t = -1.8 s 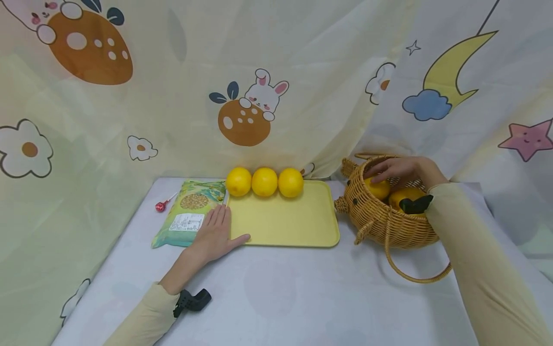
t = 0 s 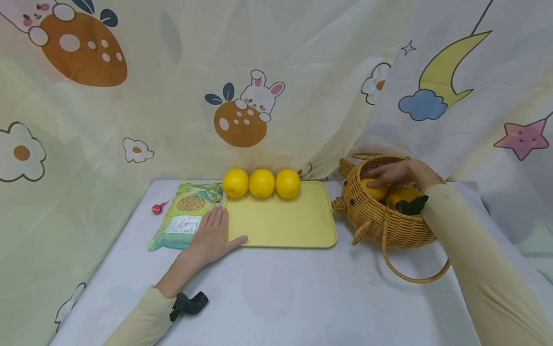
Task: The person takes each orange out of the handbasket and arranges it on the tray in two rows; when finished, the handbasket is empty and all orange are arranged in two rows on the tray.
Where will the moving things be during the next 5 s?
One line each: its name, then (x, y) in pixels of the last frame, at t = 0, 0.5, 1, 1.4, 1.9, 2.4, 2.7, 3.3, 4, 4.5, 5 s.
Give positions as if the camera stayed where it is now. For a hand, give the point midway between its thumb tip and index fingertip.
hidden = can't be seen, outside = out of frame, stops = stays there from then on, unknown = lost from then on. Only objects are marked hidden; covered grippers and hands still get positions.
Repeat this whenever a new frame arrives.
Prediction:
orange: (374, 189) (374, 191) (375, 190) (374, 189) (375, 189) (376, 189) (377, 189) (385, 187) (372, 172) (312, 179) (282, 180)
right hand: (367, 182) (366, 186) (367, 182) (366, 180) (369, 178) (369, 180) (369, 179) (378, 177) (368, 163) (309, 171) (285, 170)

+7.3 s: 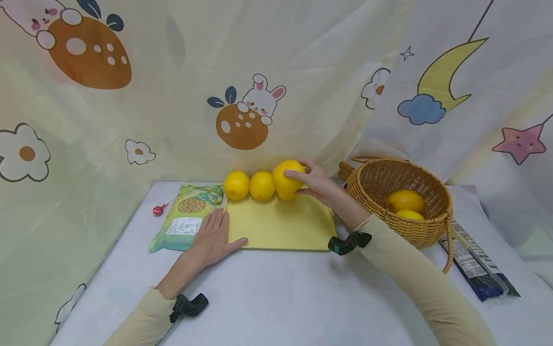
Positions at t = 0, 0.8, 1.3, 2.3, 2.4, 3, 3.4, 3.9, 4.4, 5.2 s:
orange: (289, 177) (292, 191) (297, 195) (298, 195) (299, 194) (300, 175) (290, 160) (298, 161) (302, 168) (312, 176)
right hand: (291, 167) (292, 179) (295, 184) (297, 183) (298, 182) (297, 163) (290, 146) (298, 146) (305, 155) (317, 163)

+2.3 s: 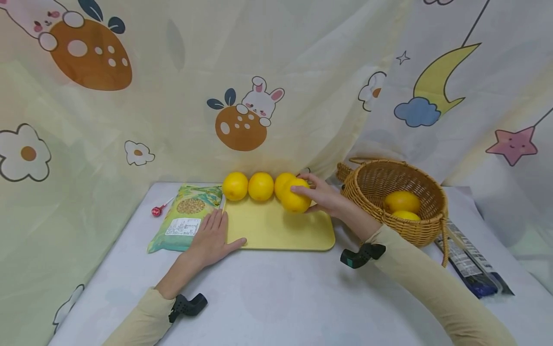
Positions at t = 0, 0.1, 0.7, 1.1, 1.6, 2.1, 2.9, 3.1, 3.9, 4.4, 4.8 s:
orange: (296, 195) (297, 194) (299, 175) (289, 161) (296, 161) (300, 169) (310, 177) (310, 179) (311, 187) stops
right hand: (296, 184) (297, 182) (296, 164) (288, 147) (297, 148) (303, 156) (315, 164) (315, 167) (311, 173) (307, 166) (303, 197)

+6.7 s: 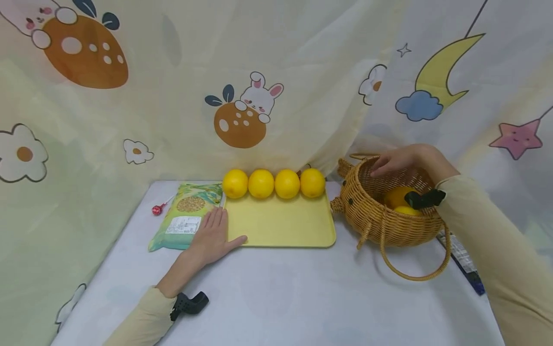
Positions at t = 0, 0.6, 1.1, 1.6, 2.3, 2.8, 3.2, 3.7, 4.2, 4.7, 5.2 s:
orange: (401, 197) (401, 197) (403, 200) (403, 200) (401, 198) (383, 188) (379, 182) (378, 173) (380, 172) (378, 174) (389, 151)
right hand: (373, 174) (388, 188) (389, 194) (391, 198) (389, 195) (376, 178) (376, 168) (380, 156) (385, 156) (381, 159) (400, 136)

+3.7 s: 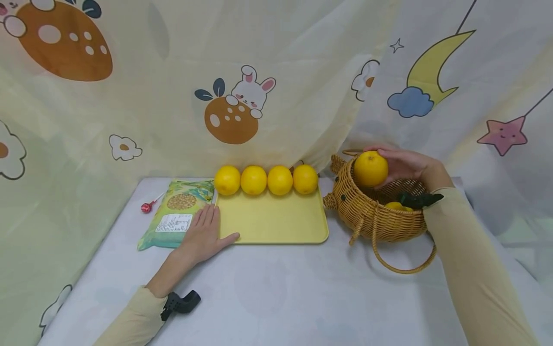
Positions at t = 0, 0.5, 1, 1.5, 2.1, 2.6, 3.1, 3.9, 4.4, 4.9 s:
orange: (371, 169) (373, 169) (370, 170) (382, 148) (383, 137) (306, 146) (258, 182) (229, 202) stops
right hand: (372, 153) (377, 153) (374, 156) (392, 132) (391, 119) (308, 135) (259, 175) (226, 195) stops

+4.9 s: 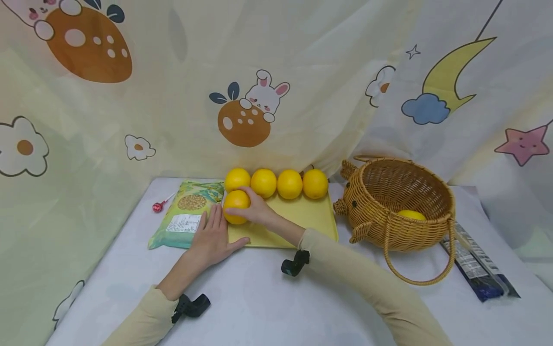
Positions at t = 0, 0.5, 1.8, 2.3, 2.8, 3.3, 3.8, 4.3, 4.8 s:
right hand: (233, 198) (242, 201) (330, 237) (351, 210) (382, 160) (372, 191) (365, 202) (367, 206) (367, 207)

